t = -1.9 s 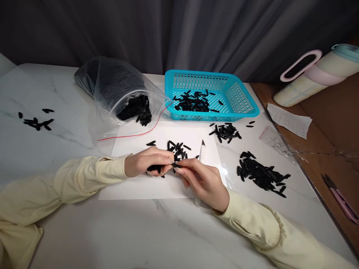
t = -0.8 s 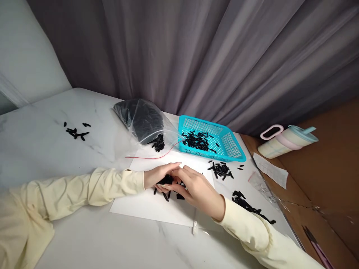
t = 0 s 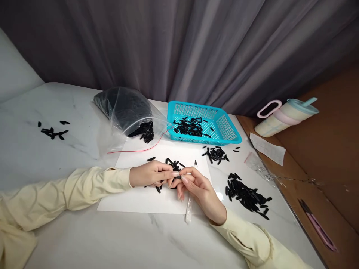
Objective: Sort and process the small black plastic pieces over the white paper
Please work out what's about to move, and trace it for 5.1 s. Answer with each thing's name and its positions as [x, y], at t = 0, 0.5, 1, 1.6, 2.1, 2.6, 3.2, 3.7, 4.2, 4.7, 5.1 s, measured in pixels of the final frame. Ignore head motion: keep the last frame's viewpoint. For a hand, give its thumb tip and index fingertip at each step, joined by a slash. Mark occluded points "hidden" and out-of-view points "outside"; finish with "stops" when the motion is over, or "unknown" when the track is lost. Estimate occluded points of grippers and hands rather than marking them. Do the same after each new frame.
small black plastic piece: [178, 176] [177, 177] [176, 178] [177, 179] [175, 182] [177, 181] [181, 183] [181, 185] [181, 186] [180, 179] [180, 179]
left hand: [179, 174]/[167, 183] [180, 174]/[166, 184] [179, 175]/[168, 183] [177, 176]/[169, 184] [178, 177]/[170, 184] [180, 181]/[171, 182] [178, 181]/[171, 189] [178, 181]/[172, 190] [176, 183]/[174, 190] [177, 178]/[175, 182] [177, 176]/[175, 183]
right hand: [183, 176]/[181, 176] [183, 177]/[180, 178] [182, 178]/[180, 180] [181, 180]/[179, 179] [175, 189]/[179, 180] [176, 187]/[181, 177] [177, 185]/[184, 187] [177, 189]/[184, 191] [178, 188]/[186, 195] [182, 184]/[182, 185] [184, 182]/[181, 182]

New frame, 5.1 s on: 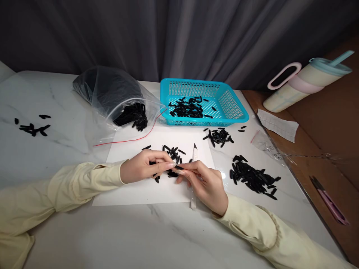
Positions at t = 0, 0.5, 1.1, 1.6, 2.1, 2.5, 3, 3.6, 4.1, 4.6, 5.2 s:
white-wrapped craft knife: [194, 176] [194, 176] [194, 176] [194, 176] [209, 177] [220, 165] [190, 191] [274, 192] [172, 209] [178, 210] [182, 208]
handful of black plastic pieces: [153, 164] [153, 164] [153, 164] [154, 164] [155, 171] [155, 171] [156, 166] [154, 169] [155, 163] [155, 165] hidden
small black plastic piece: [178, 167] [178, 168] [178, 168] hidden hidden hidden [176, 173] [255, 179] hidden hidden hidden
left hand: [174, 164]/[173, 171] [174, 164]/[172, 175] [173, 164]/[172, 175] [173, 163]/[171, 175] [172, 159]/[169, 173] [171, 159]/[168, 174] [174, 169]/[170, 180] [175, 159]/[174, 166] [175, 163]/[174, 165] [174, 167]/[169, 170] [172, 160]/[160, 177]
right hand: [183, 171]/[179, 170] [183, 171]/[178, 171] [183, 171]/[179, 172] [194, 157]/[194, 156] [206, 163]/[198, 158] [223, 155]/[227, 152] [178, 178]/[191, 185] [249, 180]/[280, 189] [159, 184]/[174, 186] [166, 180]/[169, 180] [171, 179]/[168, 179]

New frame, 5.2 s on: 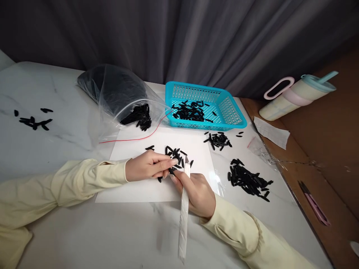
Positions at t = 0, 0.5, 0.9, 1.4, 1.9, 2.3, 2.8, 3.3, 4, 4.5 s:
white-wrapped craft knife: [185, 207] [184, 206] [183, 199] [183, 200] [186, 204] [226, 195] [219, 190] [218, 190] [220, 196] [221, 197]
small black plastic piece: [173, 170] [172, 171] [172, 171] [171, 171] [172, 172] [173, 160] [172, 158] stops
left hand: [177, 160]/[164, 176] [176, 163]/[162, 179] [176, 161]/[161, 178] [175, 163]/[159, 178] [176, 166]/[162, 178] [174, 159]/[158, 168] [173, 156]/[158, 166] [170, 153]/[156, 164] stops
right hand: [175, 179]/[171, 179] [175, 178]/[171, 177] [174, 178]/[172, 173] [175, 177]/[172, 174] [177, 178]/[171, 172] [188, 164]/[181, 159] [182, 165]/[180, 165] [180, 168]/[182, 173] [179, 169]/[183, 177] [179, 169]/[186, 178]

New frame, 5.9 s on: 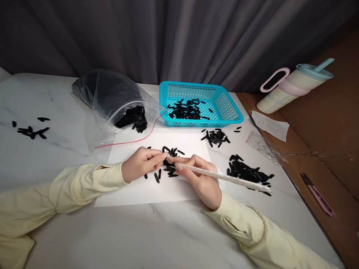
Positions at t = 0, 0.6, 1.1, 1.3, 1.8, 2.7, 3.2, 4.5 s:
white-wrapped craft knife: [219, 176] [218, 174] [221, 179] [221, 183] [220, 176] [223, 191] [222, 191] [185, 201]
right hand: [177, 165]/[186, 174] [177, 165]/[186, 174] [175, 166]/[184, 176] [175, 167]/[183, 177] [177, 165]/[186, 175] [177, 167]/[183, 177] [177, 166]/[184, 175] [171, 172]/[166, 170]

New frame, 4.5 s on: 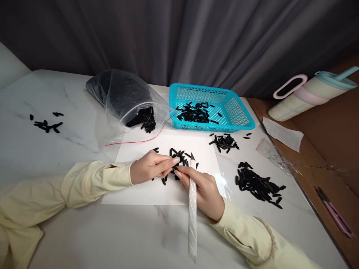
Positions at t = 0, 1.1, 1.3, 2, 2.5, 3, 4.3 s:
white-wrapped craft knife: [192, 207] [191, 199] [193, 199] [192, 202] [194, 208] [193, 203] [256, 151]
small black plastic piece: [176, 167] [181, 176] [180, 176] [178, 171] [179, 170] [177, 167] [177, 164]
left hand: [178, 160]/[162, 177] [181, 174]/[165, 186] [181, 171]/[164, 184] [180, 164]/[161, 180] [180, 164]/[161, 179] [180, 160]/[160, 176] [179, 160]/[161, 173]
right hand: [179, 175]/[173, 173] [176, 180]/[181, 180] [177, 180]/[180, 177] [184, 175]/[178, 176] [185, 174]/[180, 180] [180, 174]/[176, 168] [192, 162]/[204, 169]

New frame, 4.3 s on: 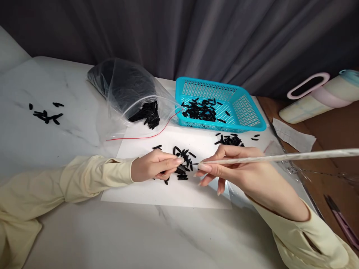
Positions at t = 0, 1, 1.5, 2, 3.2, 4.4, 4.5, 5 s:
white-wrapped craft knife: [278, 158] [266, 200] [227, 216] [208, 217] [258, 157] hidden hidden [229, 205]
handful of black plastic pieces: [163, 173] [163, 171] [163, 170] [163, 168] [165, 170] [205, 135] [208, 132] [186, 162]
small black plastic piece: [182, 164] [181, 164] [182, 162] [181, 161] [184, 160] [236, 99] hidden hidden
left hand: [184, 160]/[164, 173] [183, 159]/[165, 175] [181, 156]/[166, 172] [181, 153]/[168, 170] [185, 155]/[170, 171] [235, 96]/[217, 118] [237, 114]/[223, 134] [213, 138]/[211, 159]
right hand: [199, 164]/[212, 172] [191, 173]/[200, 186] [196, 179]/[196, 189] [192, 180]/[186, 184] [194, 160]/[208, 169] unknown

